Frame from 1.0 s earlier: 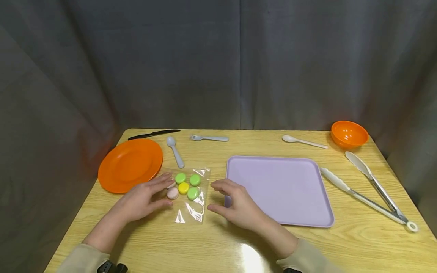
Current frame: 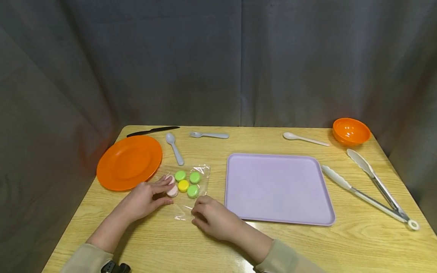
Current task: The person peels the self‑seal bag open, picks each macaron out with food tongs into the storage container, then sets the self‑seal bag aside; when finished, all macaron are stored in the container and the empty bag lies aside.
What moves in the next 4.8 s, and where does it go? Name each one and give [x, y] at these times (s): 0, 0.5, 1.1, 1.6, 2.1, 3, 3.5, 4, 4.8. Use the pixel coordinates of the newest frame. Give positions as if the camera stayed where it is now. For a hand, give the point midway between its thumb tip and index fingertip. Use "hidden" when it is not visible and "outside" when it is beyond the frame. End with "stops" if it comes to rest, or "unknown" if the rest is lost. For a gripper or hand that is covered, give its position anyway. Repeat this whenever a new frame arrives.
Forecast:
right hand: [195, 214] [197, 209] [208, 199] [202, 199] [211, 195] [211, 190] [205, 185] [211, 180] [209, 174]

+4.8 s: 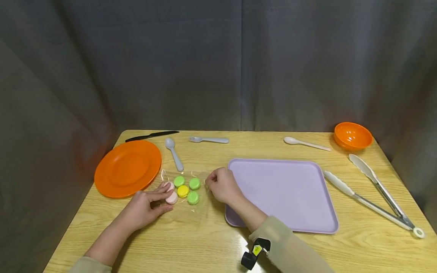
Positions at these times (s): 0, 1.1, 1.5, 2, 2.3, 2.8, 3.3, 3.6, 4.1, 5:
left hand: [176, 196] [176, 196] [176, 196] [176, 196] [177, 196] [183, 189] [186, 189] [185, 186] [183, 185] [184, 188]
right hand: [209, 180] [215, 173] [215, 173] [210, 194] [211, 193] unknown

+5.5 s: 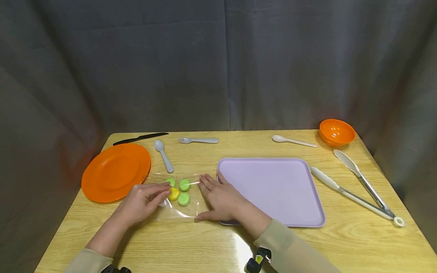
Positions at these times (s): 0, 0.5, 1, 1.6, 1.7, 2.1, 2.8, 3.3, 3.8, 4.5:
white-tipped metal tongs: [357, 190] [357, 190] [357, 190] [357, 190] [357, 190] [357, 190] [357, 188] [358, 186] [354, 175] [315, 172]
right hand: [198, 196] [211, 186] [260, 173] [325, 170] [333, 171] [349, 178] [350, 186] [350, 187] [350, 181] [313, 176]

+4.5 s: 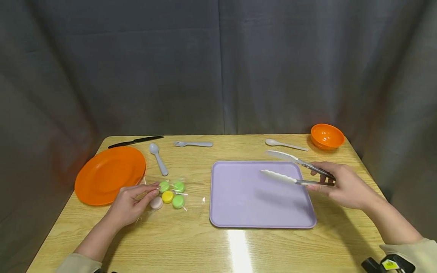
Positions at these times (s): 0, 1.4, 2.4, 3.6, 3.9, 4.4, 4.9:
white-tipped metal tongs: [305, 174] [228, 184] [209, 196] [228, 182] [241, 177] [257, 172] [262, 172]
green macaron: [178, 202] [178, 202] [177, 200] [196, 185] [209, 177] [226, 171] [233, 170]
right hand: [303, 178] [232, 183] [213, 193] [233, 182] [245, 177] [259, 172] [264, 172]

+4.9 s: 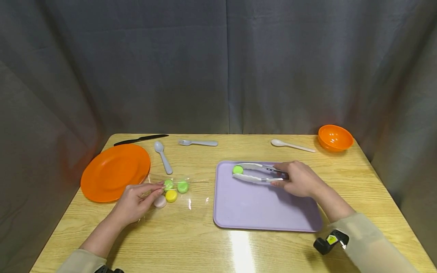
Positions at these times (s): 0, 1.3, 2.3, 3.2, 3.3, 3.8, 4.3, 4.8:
white-tipped metal tongs: [268, 174] [252, 180] [217, 185] [210, 187] [210, 187] [225, 181] [250, 175] [275, 172]
green macaron: [183, 187] [183, 187] [183, 187] [182, 186] [182, 186] [194, 179] [218, 171] [242, 166]
right hand: [269, 173] [255, 182] [222, 185] [215, 186] [216, 186] [231, 183] [254, 177] [277, 175]

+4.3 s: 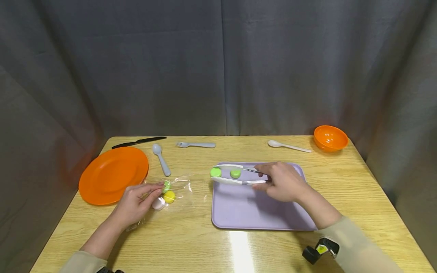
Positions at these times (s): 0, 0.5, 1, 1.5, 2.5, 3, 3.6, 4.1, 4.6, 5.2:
white-tipped metal tongs: [248, 175] [272, 172] [286, 174] [286, 176] [260, 175] [232, 183] [208, 189] [202, 192] [200, 195] [206, 191]
green macaron: [216, 172] [240, 167] [255, 169] [256, 172] stops
right hand: [252, 177] [274, 175] [288, 174] [289, 177] [263, 176] [235, 182] [214, 187] [209, 192] [209, 198] [213, 192]

